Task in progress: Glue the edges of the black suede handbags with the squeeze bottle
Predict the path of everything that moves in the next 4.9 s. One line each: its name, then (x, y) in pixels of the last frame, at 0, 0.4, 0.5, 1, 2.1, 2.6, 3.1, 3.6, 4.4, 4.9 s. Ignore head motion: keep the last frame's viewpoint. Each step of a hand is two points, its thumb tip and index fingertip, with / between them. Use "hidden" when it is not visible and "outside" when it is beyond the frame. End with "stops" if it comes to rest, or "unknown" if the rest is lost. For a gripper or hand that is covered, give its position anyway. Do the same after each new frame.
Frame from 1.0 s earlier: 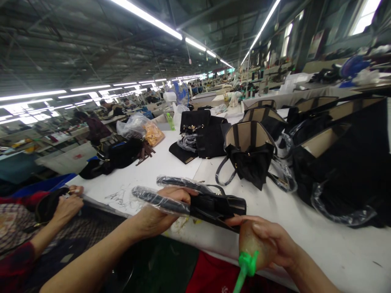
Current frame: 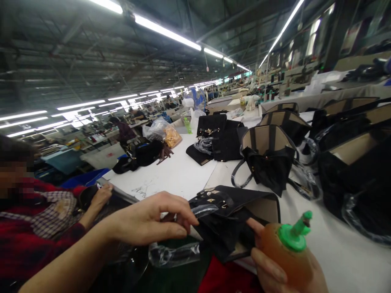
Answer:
black suede handbag with plastic-wrapped handles: (232, 220) (236, 216) (233, 219) (234, 215) (210, 208) (210, 186) (190, 217) (215, 230) (212, 236) (211, 237)
glue squeeze bottle with green nozzle: (286, 259) (279, 257) (280, 257) (285, 254) (249, 236) (307, 247) hidden hidden (301, 251) (302, 248)
left hand: (184, 240)/(193, 237) (207, 274)/(219, 255) (196, 267)/(201, 258) (204, 251)/(210, 219) (211, 216)/(219, 209) (204, 176)/(203, 162) (205, 186)/(209, 186) (249, 208)/(248, 203) (248, 210)/(247, 208) (249, 209)/(247, 208)
right hand: (284, 231)/(252, 220) (279, 239)/(250, 229) (284, 239)/(255, 230) (279, 235)/(260, 228) (248, 216)/(233, 215) (303, 230)/(274, 215) unknown

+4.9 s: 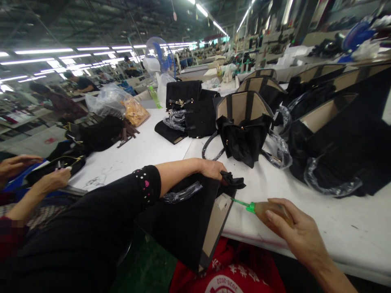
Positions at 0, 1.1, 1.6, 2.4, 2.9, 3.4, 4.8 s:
black suede handbag with plastic-wrapped handles: (186, 220) (187, 218) (187, 220) (187, 218) (194, 208) (197, 212) (210, 196)
glue squeeze bottle with green nozzle: (271, 214) (270, 232) (263, 247) (257, 268) (280, 243) (280, 239) (280, 208)
left hand: (225, 186)/(222, 184) (226, 186)/(223, 185) (226, 186)/(223, 184) (226, 184)/(224, 183) (222, 165)/(215, 167) (216, 163)/(218, 167) (223, 167)/(225, 173)
right hand: (268, 213)/(267, 208) (266, 235)/(264, 225) (263, 247)/(260, 236) (257, 263)/(253, 251) (278, 243)/(276, 234) (277, 237)/(274, 230) (276, 203)/(276, 205)

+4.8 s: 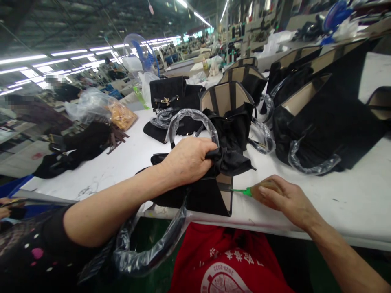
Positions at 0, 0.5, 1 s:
black suede handbag with plastic-wrapped handles: (195, 189) (195, 192) (196, 197)
left hand: (206, 159)/(208, 165) (206, 161)/(212, 166) (203, 167)/(213, 174)
right hand: (262, 187)/(263, 190) (260, 185)/(261, 190) (262, 197)/(261, 198)

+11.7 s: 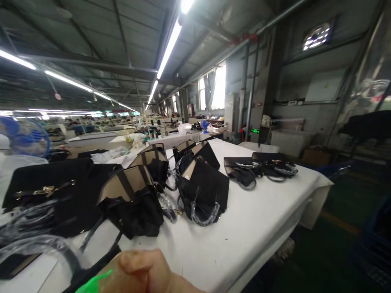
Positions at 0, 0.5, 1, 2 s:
glue squeeze bottle with green nozzle: (119, 281) outside outside outside

